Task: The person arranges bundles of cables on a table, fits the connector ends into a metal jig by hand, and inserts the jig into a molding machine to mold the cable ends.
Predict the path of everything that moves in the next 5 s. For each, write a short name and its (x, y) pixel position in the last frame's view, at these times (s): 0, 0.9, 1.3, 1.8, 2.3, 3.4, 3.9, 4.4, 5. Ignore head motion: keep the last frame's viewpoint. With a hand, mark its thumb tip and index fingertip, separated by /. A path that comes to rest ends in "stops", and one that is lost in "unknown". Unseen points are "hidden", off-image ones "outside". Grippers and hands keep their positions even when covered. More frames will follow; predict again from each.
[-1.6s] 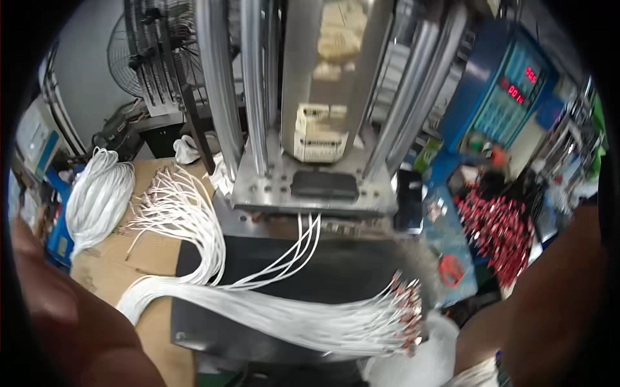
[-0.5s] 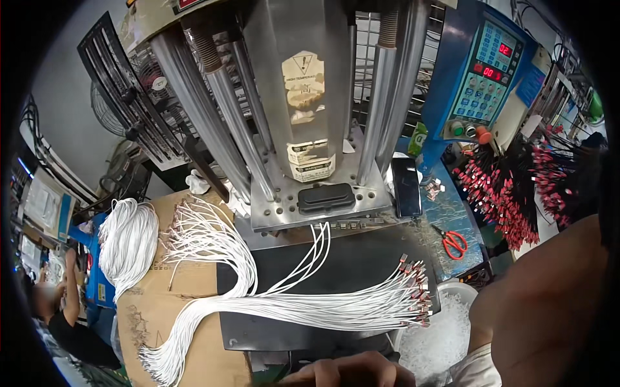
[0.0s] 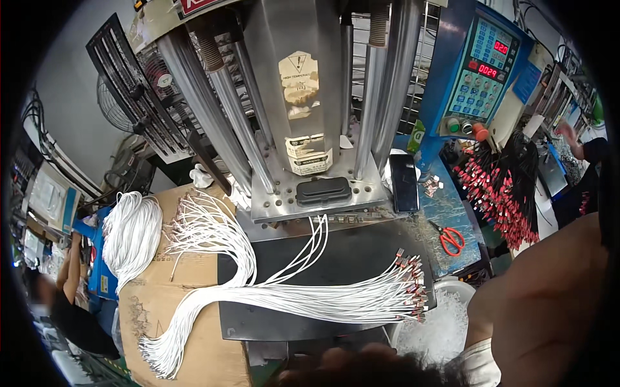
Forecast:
set of four white cables: hidden hidden hidden hidden hidden (324, 258) (330, 237) (349, 295) (344, 300)
left hand: outside (311, 336)/(308, 329) outside (265, 334)/(263, 340) (251, 383)/(241, 378) (298, 254)/(299, 247) (294, 245)/(299, 247) (380, 252)/(384, 252) (362, 263)/(363, 259)
right hand: (490, 253)/(500, 232) (491, 259)/(501, 240) (493, 261)/(502, 242) (489, 266)/(499, 249) (495, 273)/(505, 257) (359, 288)/(357, 270) (390, 268)/(394, 264) (370, 229)/(361, 224) (371, 232)/(369, 238)

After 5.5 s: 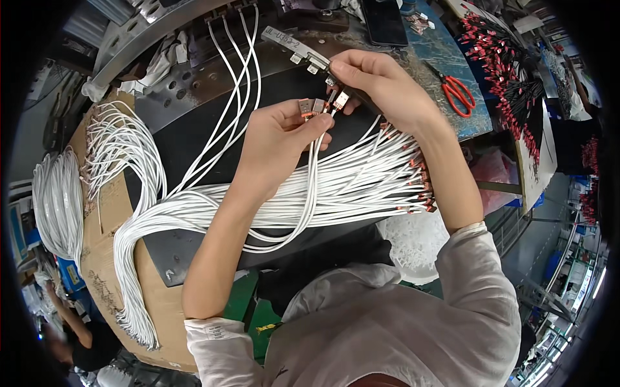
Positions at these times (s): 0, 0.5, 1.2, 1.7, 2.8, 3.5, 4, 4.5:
metal jig bar: (310, 56) (300, 70) (318, 88) (325, 80) (326, 81) hidden hidden hidden
set of four white cables: (228, 124) (228, 124) (228, 124) (220, 39) (129, 159) hidden hidden hidden
set of four white cables: (313, 189) (314, 191) (325, 189) (338, 152) (336, 152) (252, 115) (252, 119) (247, 119)
left hand: (329, 117)/(329, 113) (320, 111)/(323, 111) (317, 126)/(314, 116) (267, 65)/(253, 44) (281, 199)/(268, 168) (276, 44)/(257, 51) (270, 41)/(244, 36) (227, 274)/(252, 269)
right hand: (333, 65)/(324, 79) (328, 77)/(320, 83) (328, 107)/(323, 88) (298, 10)/outside (374, 74)/(378, 69) outside outside (397, 215)/(376, 214)

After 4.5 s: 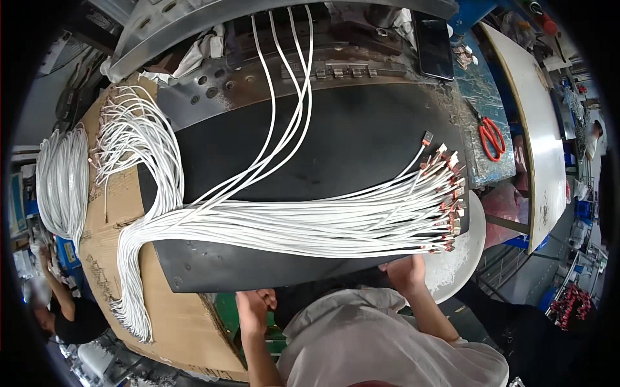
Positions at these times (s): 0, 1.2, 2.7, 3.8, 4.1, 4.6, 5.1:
set of four white cables: hidden hidden hidden (416, 182) (401, 161) (402, 115) (326, 229)
right hand: (411, 245)/(391, 241) (348, 323)/(330, 306) (400, 187)/(415, 156) (501, 121)/(462, 111) (427, 193)/(423, 171) (445, 145)/(442, 121) (372, 82)/(377, 59)

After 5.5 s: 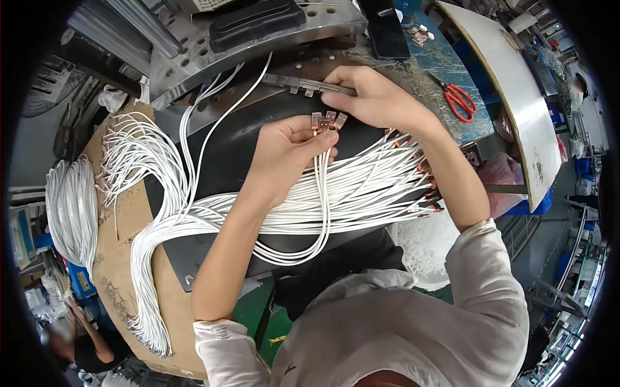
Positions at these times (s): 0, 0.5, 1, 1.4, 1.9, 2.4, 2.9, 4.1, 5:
metal jig bar: (310, 86) (306, 82) (315, 89) (319, 95) (323, 103) (321, 95) (321, 95) hidden hidden
set of four white cables: (197, 131) (197, 131) (197, 131) (197, 131) (197, 131) (203, 105) (146, 174) hidden hidden
set of four white cables: (323, 193) (325, 191) (333, 190) (343, 192) (346, 181) (345, 169) (345, 169) (280, 133) (279, 133)
left hand: (336, 134)/(335, 128) (335, 126)/(332, 123) (330, 120)/(331, 124) (327, 135)/(329, 131) (310, 128)/(302, 132) (273, 58)/(262, 55) (120, 164)/(106, 154) (288, 61)/(268, 69) (303, 280)/(302, 277)
right hand: (327, 97)/(329, 90) (333, 87)/(325, 99) (335, 96)/(329, 100) (335, 119)/(328, 99) (339, 116)/(335, 100) (284, 12)/(283, 0) (352, 60)/(354, 50) (293, 9)/outside (409, 226)/(392, 198)

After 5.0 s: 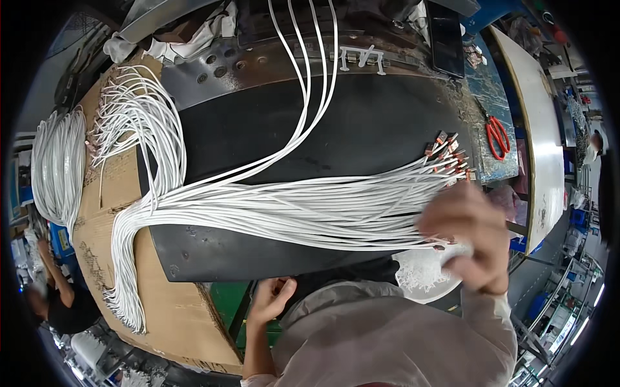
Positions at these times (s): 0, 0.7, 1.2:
left hand: (294, 281)/(293, 276) (280, 274)/(277, 267) (252, 264)/(248, 251)
right hand: (434, 266)/(425, 233) (403, 318)/(368, 304) (410, 238)/(394, 222)

